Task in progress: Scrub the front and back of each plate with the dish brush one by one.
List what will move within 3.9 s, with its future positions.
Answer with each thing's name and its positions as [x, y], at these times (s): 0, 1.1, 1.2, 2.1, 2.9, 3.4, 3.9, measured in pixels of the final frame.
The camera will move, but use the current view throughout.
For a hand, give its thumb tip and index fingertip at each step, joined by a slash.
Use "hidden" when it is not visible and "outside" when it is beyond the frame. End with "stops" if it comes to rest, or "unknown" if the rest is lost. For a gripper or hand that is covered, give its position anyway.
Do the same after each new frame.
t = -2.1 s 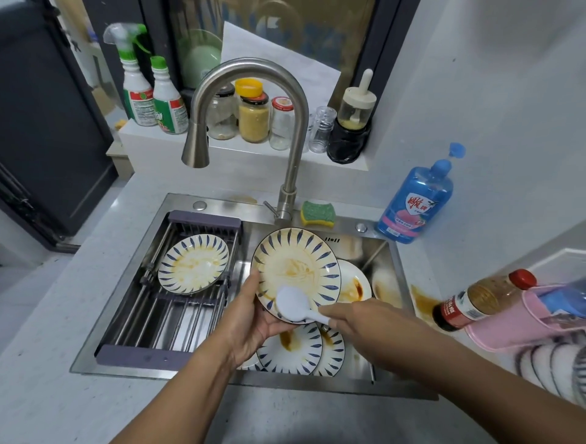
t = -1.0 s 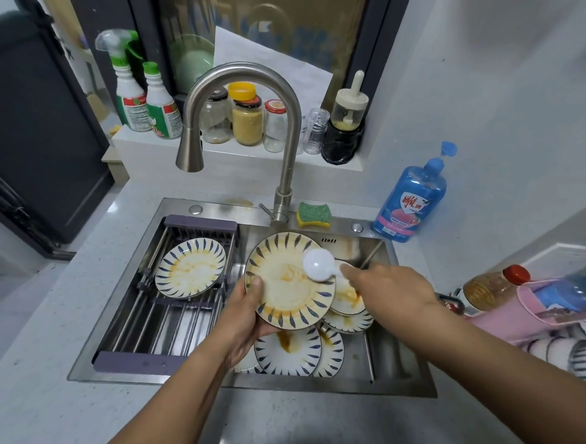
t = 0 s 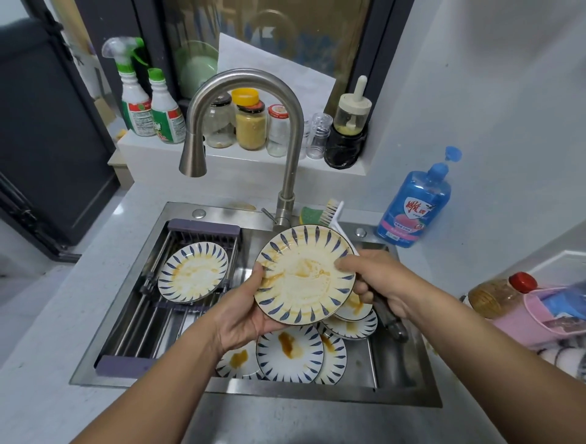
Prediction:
white dish brush: [353, 248] [343, 254] [346, 256] [353, 249] [353, 231] [337, 228] [342, 250]
white plate with blue petal rim: [304, 275] [291, 288] [290, 287] [288, 276] [299, 269] [286, 275] [283, 275]
left hand: [261, 266]/[290, 281] [296, 301]/[290, 270] [295, 299]/[290, 269] [283, 293]/[278, 259] [286, 284]/[285, 252] [286, 285]/[277, 251] [280, 291]/[274, 260]
right hand: [336, 265]/[334, 268] [348, 253]/[329, 238] [352, 252]/[331, 240] [361, 250]/[337, 235] [324, 266]/[328, 222] [342, 236]/[321, 208] [351, 249]/[326, 232]

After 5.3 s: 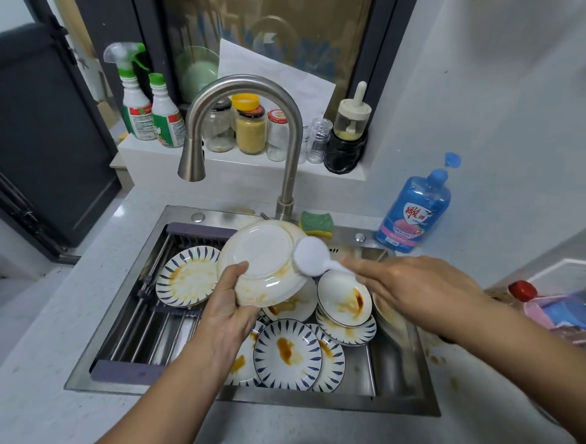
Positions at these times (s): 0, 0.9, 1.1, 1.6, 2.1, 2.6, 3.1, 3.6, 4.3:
white dish brush: [346, 269] [368, 251] [362, 235] [336, 258] [329, 277] [289, 233] [249, 231] [269, 249] [318, 270]
white plate with blue petal rim: [264, 263] [274, 273] [288, 287] [282, 276] [261, 269] [219, 262] [204, 253] [187, 275] [189, 278]
left hand: [255, 263]/[256, 258] [257, 283]/[266, 264] [269, 292]/[279, 268] [256, 263]/[268, 255] [238, 261]/[249, 253] [210, 254]/[213, 245] [204, 262]/[209, 252] [189, 303]/[210, 267] [232, 289]/[238, 258]
right hand: [354, 278]/[333, 252] [381, 254]/[355, 238] [375, 234]/[352, 222] [341, 260]/[321, 248] [331, 276]/[312, 265] [292, 230]/[280, 228] [247, 236]/[241, 232] [269, 255]/[260, 248] [318, 277]/[311, 271]

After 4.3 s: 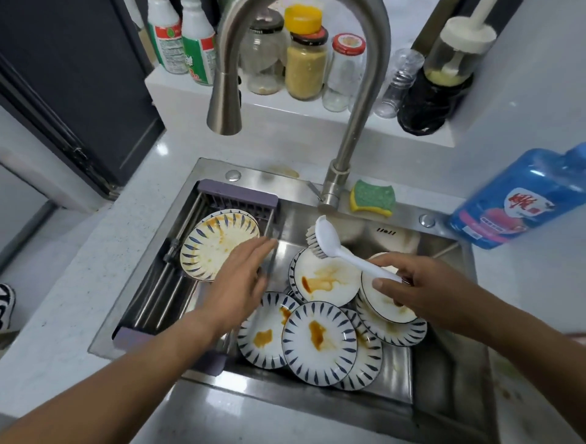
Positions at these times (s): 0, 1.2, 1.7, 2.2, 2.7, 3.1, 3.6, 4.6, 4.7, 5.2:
white dish brush: [375, 271] [405, 328] [426, 308] [401, 275] [376, 320] [427, 303] [377, 335] [393, 369] [374, 366] [376, 302]
white plate with blue petal rim: [319, 343] [337, 316] [342, 295] [363, 297] [356, 286] [357, 306] [356, 298] [345, 299] [350, 297] [355, 304]
left hand: [264, 272]/[273, 237] [304, 321]/[312, 298] [305, 322]/[319, 271] [320, 328]/[336, 269] [302, 267]/[320, 257] [307, 273]/[321, 257] [297, 260]/[325, 276] [313, 267]/[320, 239] [306, 264]/[316, 244] [310, 280]/[322, 264]
right hand: [374, 281]/[365, 271] [419, 329]/[397, 306] [442, 315]/[416, 286] [446, 296]/[400, 254] [392, 327]/[371, 291] [443, 314]/[422, 285] [393, 343]/[365, 308] [410, 378]/[395, 361] [391, 372]/[379, 360] [412, 327]/[378, 278]

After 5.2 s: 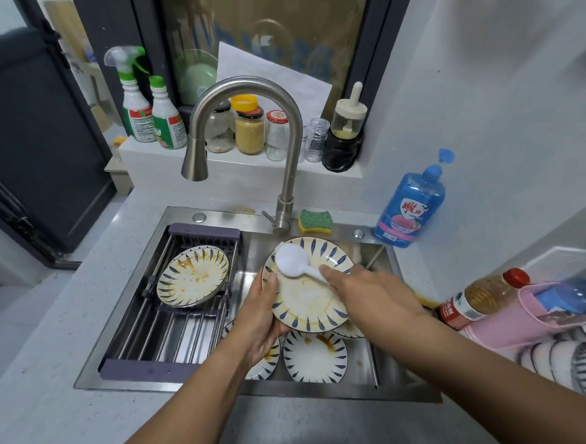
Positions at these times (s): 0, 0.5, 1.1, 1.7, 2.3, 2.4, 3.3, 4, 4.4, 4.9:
white dish brush: [320, 276] [337, 264] [349, 245] [340, 236] [349, 247] [333, 250] [359, 253] [336, 238] [342, 245] [359, 239]
white plate with blue petal rim: [309, 285] [308, 285] [300, 277] [299, 267] [280, 274] [279, 276] [275, 268] [305, 283] [292, 280] [294, 271]
left hand: [274, 272]/[282, 263] [273, 270]/[279, 262] [261, 253]/[278, 255] [295, 296]/[298, 263] [284, 287]/[275, 256] [286, 286]/[279, 257] [268, 276]/[261, 247] [293, 293]/[298, 260] [288, 290]/[294, 261] [292, 278]/[285, 249]
right hand: [345, 285]/[320, 260] [359, 269]/[335, 257] [334, 260]/[333, 265] [331, 227]/[330, 237] [354, 243]/[339, 232] [340, 251]/[322, 233] [368, 255]/[351, 241] [325, 268]/[312, 223] [353, 249]/[330, 228] [371, 243]/[348, 223]

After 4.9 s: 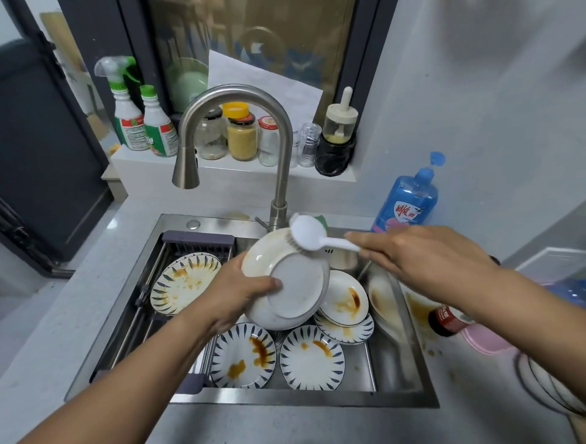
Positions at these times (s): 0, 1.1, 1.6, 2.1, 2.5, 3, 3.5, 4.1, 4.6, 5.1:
white dish brush: [348, 244] [323, 302] [317, 302] [368, 251] [322, 263] [338, 258] [311, 239] [261, 241] [267, 253] [278, 263]
white plate with blue petal rim: [285, 278] [274, 271] [273, 268] [277, 269] [290, 274] [280, 271] [262, 261] [200, 255] [189, 278] [187, 281]
left hand: [283, 285]/[276, 256] [272, 265]/[269, 268] [269, 261]/[265, 270] [269, 272]/[273, 264] [261, 253]/[277, 250] [255, 255]/[267, 251] [236, 242]/[253, 243] [201, 253]/[202, 239] [201, 296]/[215, 273] [208, 300]/[214, 279]
right hand: [359, 249]/[337, 229] [341, 312]/[319, 283] [335, 314]/[313, 280] [381, 259]/[361, 241] [333, 267]/[313, 246] [346, 262]/[338, 255] [317, 239]/[303, 228] [271, 239]/[256, 232] [276, 252]/[261, 245] [285, 262]/[272, 260]

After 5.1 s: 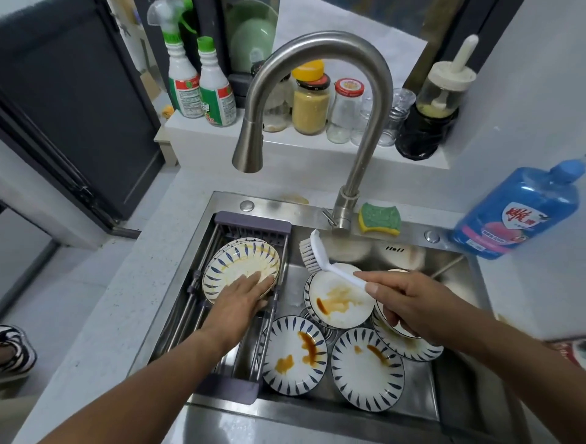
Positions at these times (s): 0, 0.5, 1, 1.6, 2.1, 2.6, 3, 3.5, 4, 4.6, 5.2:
white dish brush: [361, 283] [396, 293] [407, 315] [399, 330] [421, 325] [448, 315] [464, 319] [452, 312] [449, 371] [435, 354] [448, 329]
white plate with blue petal rim: [294, 355] [294, 355] [294, 355] [295, 356] [329, 346] [403, 333] [399, 319] [428, 334] [399, 308] [409, 324] [425, 344]
left hand: [263, 298]/[269, 273] [317, 298]/[323, 288] [299, 333]/[303, 310] [301, 321]/[304, 315] [309, 313]/[320, 313] [369, 358]/[381, 326] [369, 357]/[378, 307] [387, 368]/[401, 310] [354, 294]/[366, 294] [347, 292]/[389, 313] [375, 309]/[393, 310]
right hand: [369, 281]/[353, 278] [408, 295]/[388, 286] [415, 316]/[400, 305] [405, 331]/[391, 321] [432, 326]/[416, 316] [466, 325]/[447, 305] [480, 324]/[457, 307] [473, 318]/[441, 296] [470, 380]/[447, 362] [451, 362]/[420, 332] [474, 338]/[443, 311]

